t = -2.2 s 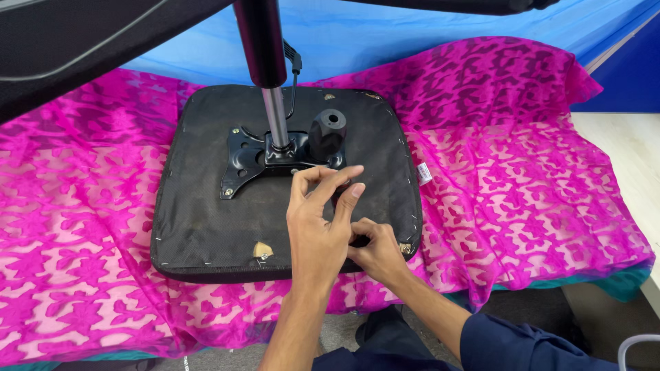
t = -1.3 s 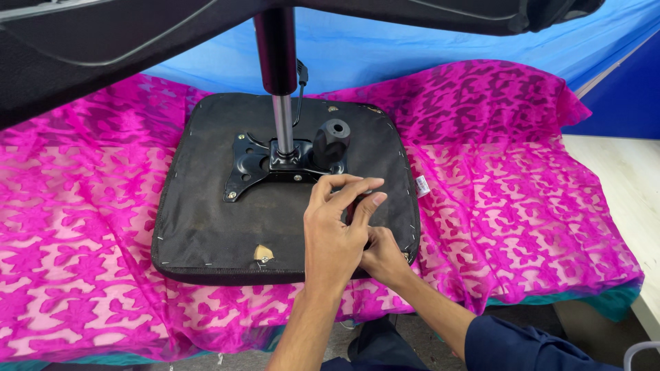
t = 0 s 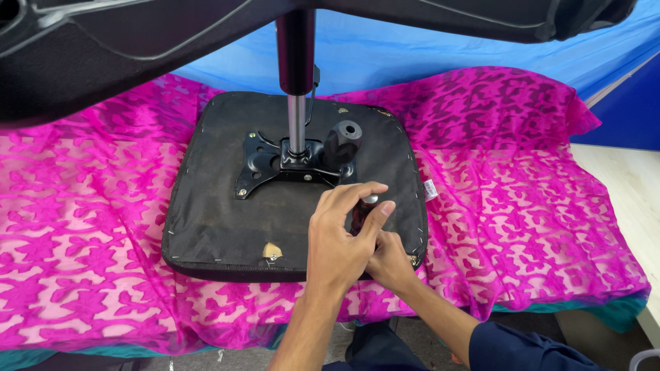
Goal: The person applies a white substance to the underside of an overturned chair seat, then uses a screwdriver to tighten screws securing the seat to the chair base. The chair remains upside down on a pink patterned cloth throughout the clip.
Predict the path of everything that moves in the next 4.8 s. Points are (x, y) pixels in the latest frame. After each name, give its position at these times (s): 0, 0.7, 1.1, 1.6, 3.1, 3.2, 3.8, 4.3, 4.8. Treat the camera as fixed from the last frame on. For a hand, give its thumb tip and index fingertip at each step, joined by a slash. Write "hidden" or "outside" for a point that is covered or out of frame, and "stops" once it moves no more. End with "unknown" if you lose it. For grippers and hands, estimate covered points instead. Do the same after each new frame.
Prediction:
screwdriver with dark red handle and silver cap: (361, 213) (355, 204) (356, 225) (357, 218) (372, 226) (355, 218) (367, 216) (356, 215) (376, 205)
left hand: (391, 206)/(381, 190) (372, 185)/(382, 171) (383, 194)/(369, 222) (396, 187)/(377, 211) (362, 182)/(379, 224) (375, 183)/(378, 205) (403, 205)/(385, 187) (380, 193)/(376, 202) (372, 182)/(389, 183)
right hand: (352, 250)/(356, 249) (356, 259)/(348, 245) (353, 248)/(354, 254) (352, 253)/(353, 252) (348, 254)/(355, 246) (347, 254)/(351, 250) (348, 249)/(353, 233) (351, 254)/(351, 246) (348, 251)/(350, 244)

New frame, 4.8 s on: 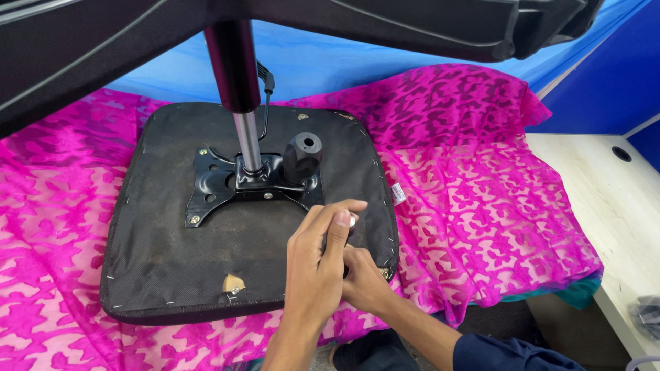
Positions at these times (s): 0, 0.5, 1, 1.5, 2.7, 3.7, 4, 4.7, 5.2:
screwdriver with dark red handle and silver cap: (349, 227) (331, 237) (332, 240) (332, 246) (322, 232) (334, 231) (327, 244) (316, 239) (333, 231)
left hand: (342, 210)/(360, 207) (359, 218)/(351, 226) (353, 217)/(359, 218) (372, 233)/(353, 233) (337, 220)/(339, 208) (334, 219)/(343, 209) (358, 236)/(347, 223) (337, 223)/(344, 214) (348, 230)/(350, 209)

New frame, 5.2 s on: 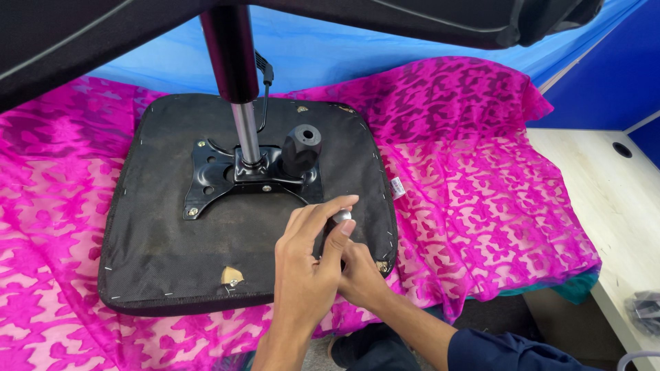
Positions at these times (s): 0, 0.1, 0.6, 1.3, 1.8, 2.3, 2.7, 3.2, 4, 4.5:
screwdriver with dark red handle and silver cap: (334, 226) (329, 225) (331, 241) (326, 236) (340, 240) (334, 245) (326, 242) (330, 240) (330, 228) (328, 230)
left hand: (350, 223)/(352, 202) (340, 217)/(349, 204) (369, 234)/(358, 215) (355, 227)/(347, 213) (372, 238)/(364, 210) (371, 238)/(363, 219) (357, 224)/(361, 204) (363, 233)/(356, 215) (362, 225)/(349, 203) (360, 221)/(351, 211)
right hand: (318, 264)/(325, 261) (317, 269)/(318, 255) (318, 265)/(319, 248) (324, 269)/(323, 260) (320, 264)/(320, 247) (319, 263)/(320, 237) (319, 267)/(322, 264) (318, 264)/(319, 253) (322, 274)/(323, 263) (325, 266)/(324, 261)

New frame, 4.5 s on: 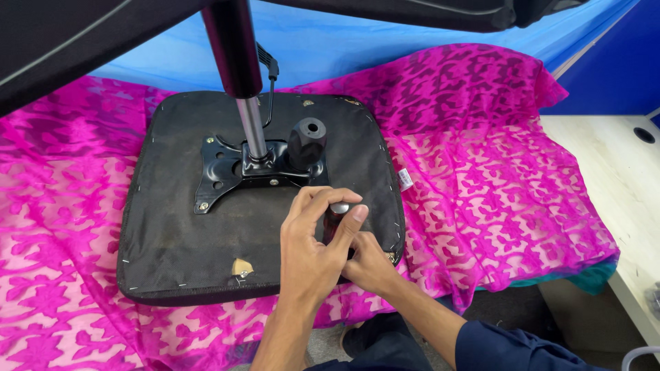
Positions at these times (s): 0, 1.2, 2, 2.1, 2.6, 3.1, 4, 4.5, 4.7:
screwdriver with dark red handle and silver cap: (334, 221) (345, 214) (341, 218) (337, 214) (337, 211) (342, 214) (324, 217) (323, 208) (326, 202)
left hand: (364, 210)/(355, 200) (373, 205)/(366, 187) (370, 211)/(360, 197) (358, 204)/(357, 190) (339, 194)/(347, 188) (374, 204)/(364, 192) (343, 210)/(335, 195) (323, 198)/(334, 180) (329, 196)/(332, 175)

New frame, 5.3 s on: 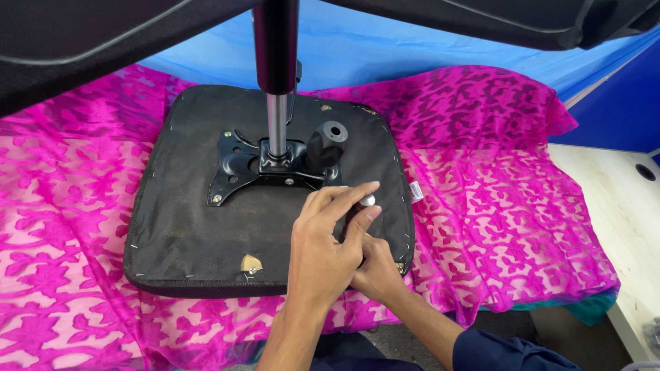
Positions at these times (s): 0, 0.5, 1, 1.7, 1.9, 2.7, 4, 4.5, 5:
screwdriver with dark red handle and silver cap: (357, 211) (353, 211) (347, 218) (353, 215) (350, 219) (359, 227) (357, 239) (358, 215) (350, 223)
left hand: (377, 210)/(375, 186) (354, 208)/(363, 188) (374, 214)/(362, 197) (374, 214)/(364, 191) (376, 219)/(366, 202) (393, 229)/(382, 206) (389, 230)/(391, 207) (370, 219)/(375, 195) (378, 219)/(372, 204)

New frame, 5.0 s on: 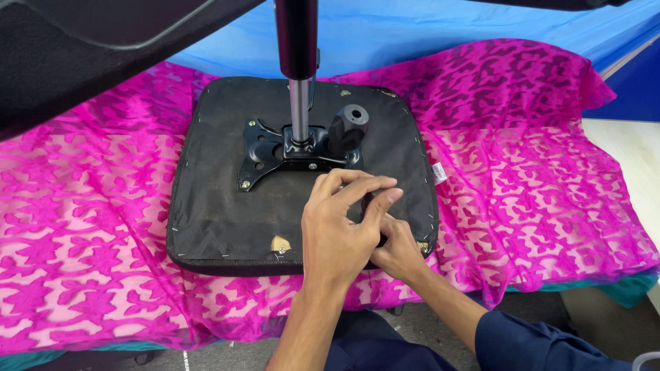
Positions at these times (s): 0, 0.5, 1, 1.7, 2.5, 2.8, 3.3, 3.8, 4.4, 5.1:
screwdriver with dark red handle and silver cap: (369, 204) (368, 206) (368, 194) (371, 196) (384, 203) (383, 217) (370, 193) (376, 211) (373, 207) (373, 204)
left hand: (397, 195)/(390, 182) (396, 195)/(392, 182) (389, 190)/(385, 166) (389, 194)/(390, 170) (405, 202)/(406, 178) (427, 221)/(409, 194) (388, 187)/(389, 168) (416, 213)/(403, 182) (413, 204)/(397, 184) (410, 200)/(397, 180)
right hand: (362, 243)/(358, 229) (359, 247)/(358, 233) (362, 246)/(361, 234) (358, 249)/(356, 236) (358, 240)/(358, 232) (354, 239)/(362, 215) (359, 244)/(359, 233) (352, 244)/(360, 233) (356, 241)/(361, 237) (360, 238)/(365, 239)

